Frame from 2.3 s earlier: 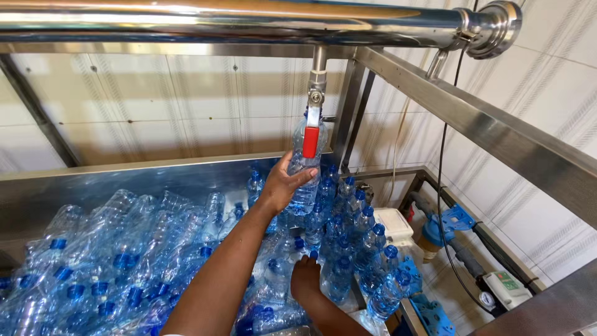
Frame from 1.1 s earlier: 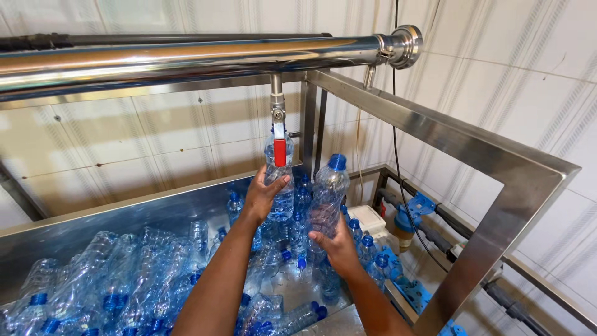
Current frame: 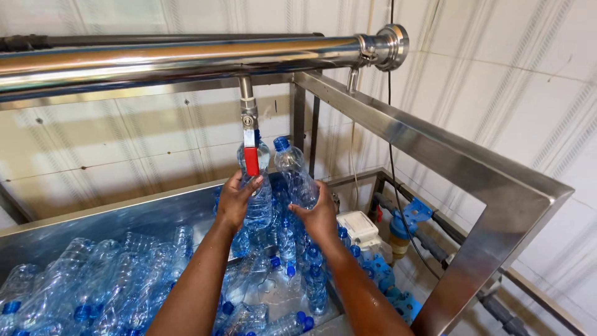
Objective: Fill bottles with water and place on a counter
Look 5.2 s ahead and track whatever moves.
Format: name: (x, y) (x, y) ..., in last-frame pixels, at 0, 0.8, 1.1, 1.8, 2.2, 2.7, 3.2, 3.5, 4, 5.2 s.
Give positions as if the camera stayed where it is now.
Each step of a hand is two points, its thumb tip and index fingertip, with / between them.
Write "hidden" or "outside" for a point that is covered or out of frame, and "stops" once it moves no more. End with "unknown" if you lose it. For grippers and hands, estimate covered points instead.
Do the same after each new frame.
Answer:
clear plastic bottle with blue neck: (256, 185) (283, 281) (299, 287) (299, 293) (299, 293) (298, 283) (289, 253) (288, 256) hidden hidden
clear plastic bottle with blue neck: (297, 177) (264, 182) (258, 183) (260, 186) (260, 186) (261, 183) (261, 184) (260, 184) (263, 183) (266, 181)
left hand: (263, 177)/(259, 167) (293, 287)/(280, 268) (288, 291)/(294, 274) (281, 275)/(278, 276) (283, 275)/(279, 252) (302, 310)/(292, 277) (294, 268)/(289, 258) (295, 275)/(275, 250) (268, 272)/(257, 270) (284, 285)/(275, 286)
right hand: (288, 208)/(312, 182) (251, 213)/(270, 186) (244, 211)/(264, 185) (247, 213)/(265, 186) (247, 212)/(268, 184) (246, 209)/(280, 180) (247, 210)/(279, 180) (246, 209)/(276, 180) (250, 210)/(267, 185) (250, 210)/(270, 185)

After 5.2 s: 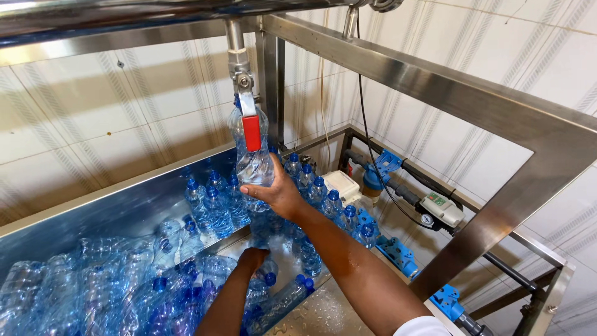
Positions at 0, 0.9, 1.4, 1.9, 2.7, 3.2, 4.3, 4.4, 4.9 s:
clear plastic bottle with blue neck: (253, 155) (257, 157) (256, 156) (260, 161) (273, 227) (281, 224) (286, 230) stops
clear plastic bottle with blue neck: hidden (221, 196) (285, 179) (293, 148) (253, 156) stops
left hand: (275, 257)/(264, 260) (229, 212)/(252, 197) (278, 161)/(234, 137) (268, 155)/(250, 145) (282, 225)/(255, 223) (286, 243)/(269, 234) (319, 285)/(300, 272) (309, 296)/(307, 277) (287, 298)/(286, 297)
right hand: (243, 190)/(256, 159) (255, 196)/(272, 160) (282, 206)/(271, 191) (280, 178)/(302, 141) (245, 196)/(258, 152) (249, 200)/(254, 156) (248, 197)/(258, 151) (248, 196)/(255, 152) (249, 199)/(261, 153)

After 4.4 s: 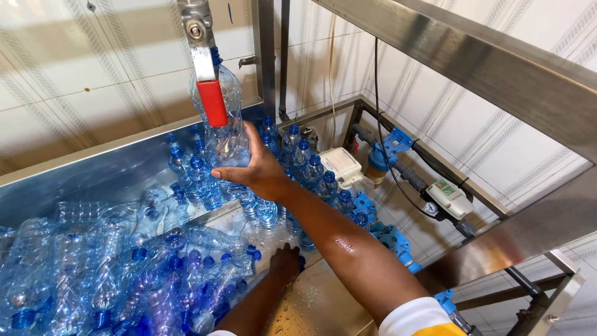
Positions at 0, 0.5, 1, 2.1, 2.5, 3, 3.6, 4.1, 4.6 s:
clear plastic bottle with blue neck: (225, 131) (229, 129) (230, 125) (229, 132) (228, 134) (225, 117) (233, 123) stops
clear plastic bottle with blue neck: hidden hidden hidden (187, 227) (268, 149) (273, 130) (266, 113) (270, 107) (270, 114)
left hand: (296, 272)/(296, 252) (274, 270)/(273, 269) (283, 247)/(275, 215) (174, 292)/(161, 243) (276, 220)/(237, 184) (251, 115)/(225, 114) (253, 123)/(228, 116) (252, 123)/(229, 116) (249, 115)/(230, 112)
right hand: (215, 172)/(233, 120) (219, 176)/(240, 122) (219, 171)/(239, 120) (253, 168)/(239, 119) (273, 163)/(246, 145) (262, 163)/(265, 146) (260, 143)/(280, 103) (259, 141)/(279, 95) (266, 146)/(282, 97)

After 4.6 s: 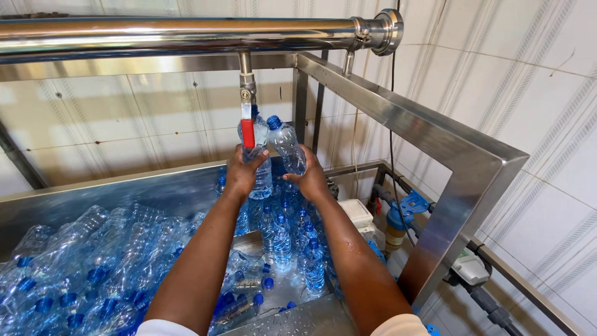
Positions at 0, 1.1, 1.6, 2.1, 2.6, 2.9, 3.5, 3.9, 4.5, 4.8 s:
clear plastic bottle with blue neck: (257, 154) (291, 244) (295, 256) (295, 256) hidden hidden hidden hidden hidden hidden
clear plastic bottle with blue neck: (287, 154) (260, 156) (259, 155) (261, 157) (269, 156) (265, 156) (262, 152) (257, 160) (259, 131) (267, 136)
clear plastic bottle with blue neck: hidden hidden hidden hidden hidden hidden outside (186, 220) (266, 183) (273, 190)
left hand: (269, 150)/(259, 148) (300, 261)/(284, 250) (304, 302)/(305, 296) (265, 298)/(260, 306) outside outside outside (173, 206)/(143, 189) (218, 201)/(202, 192) (207, 237)/(194, 224)
right hand: (281, 177)/(298, 144) (245, 187)/(259, 159) (244, 188)/(258, 159) (248, 186)/(263, 159) (254, 180)/(267, 151) (252, 180)/(267, 151) (249, 179)/(260, 158) (246, 178)/(265, 150) (269, 212)/(283, 169) (271, 221)/(285, 172)

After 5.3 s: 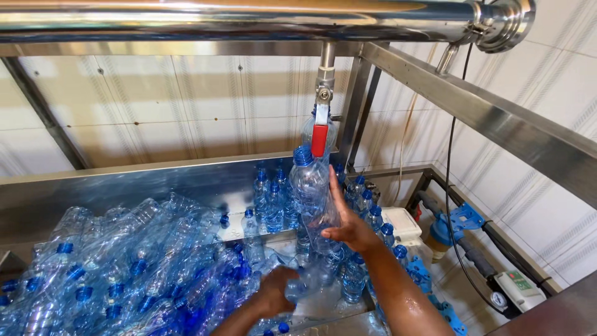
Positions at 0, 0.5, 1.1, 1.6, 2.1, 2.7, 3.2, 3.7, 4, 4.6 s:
clear plastic bottle with blue neck: (319, 140) (322, 142) (318, 149) (316, 169) (298, 171) (244, 203) stops
clear plastic bottle with blue neck: (312, 198) (319, 203) (316, 207) (349, 176) (341, 168) (326, 165) (323, 163) stops
left hand: (293, 310)/(299, 277) (255, 239)/(236, 227) (286, 262)/(271, 238) (331, 165)/(316, 150) (317, 181)/(296, 167) (253, 205)/(240, 199) (256, 224)/(237, 205) (193, 252)/(191, 240) (239, 259)/(231, 232) (233, 259)/(209, 235)
right hand: (322, 231)/(330, 167) (326, 233)/(334, 168) (328, 240)/(331, 170) (345, 212)/(344, 174) (331, 194)/(355, 165) (298, 192)/(328, 163) (300, 192)/(326, 161) (296, 187)/(323, 157) stops

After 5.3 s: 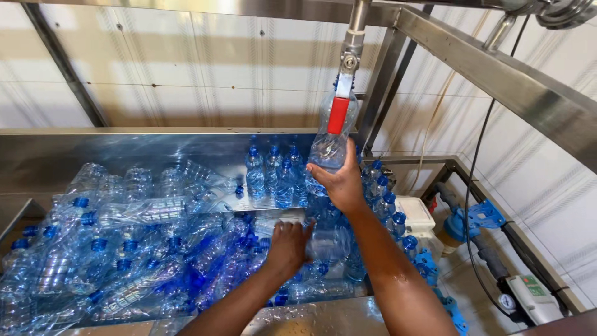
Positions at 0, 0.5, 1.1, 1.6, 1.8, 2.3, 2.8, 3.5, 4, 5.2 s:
clear plastic bottle with blue neck: (331, 140) (332, 138) (331, 143) (341, 148) (339, 147) (333, 134) (331, 125) (328, 140) (320, 147) (240, 180)
clear plastic bottle with blue neck: hidden hidden hidden hidden hidden hidden (330, 194) (371, 158) (362, 143) (344, 137)
left hand: (311, 261)/(312, 221) (316, 301)/(328, 269) (252, 202)/(254, 199) (232, 187)/(231, 179) (233, 179)/(233, 170) outside (341, 213)/(326, 172) (345, 141)/(328, 130) (332, 152)/(313, 135) (254, 198)/(235, 187)
right hand: (304, 167)/(334, 136) (309, 167)/(337, 134) (301, 173)/(338, 141) (309, 175)/(343, 146) (309, 176)/(345, 146) (298, 162)/(339, 132) (357, 194)/(337, 141) (360, 165)/(378, 146) (350, 167)/(379, 134) (320, 164)/(339, 141)

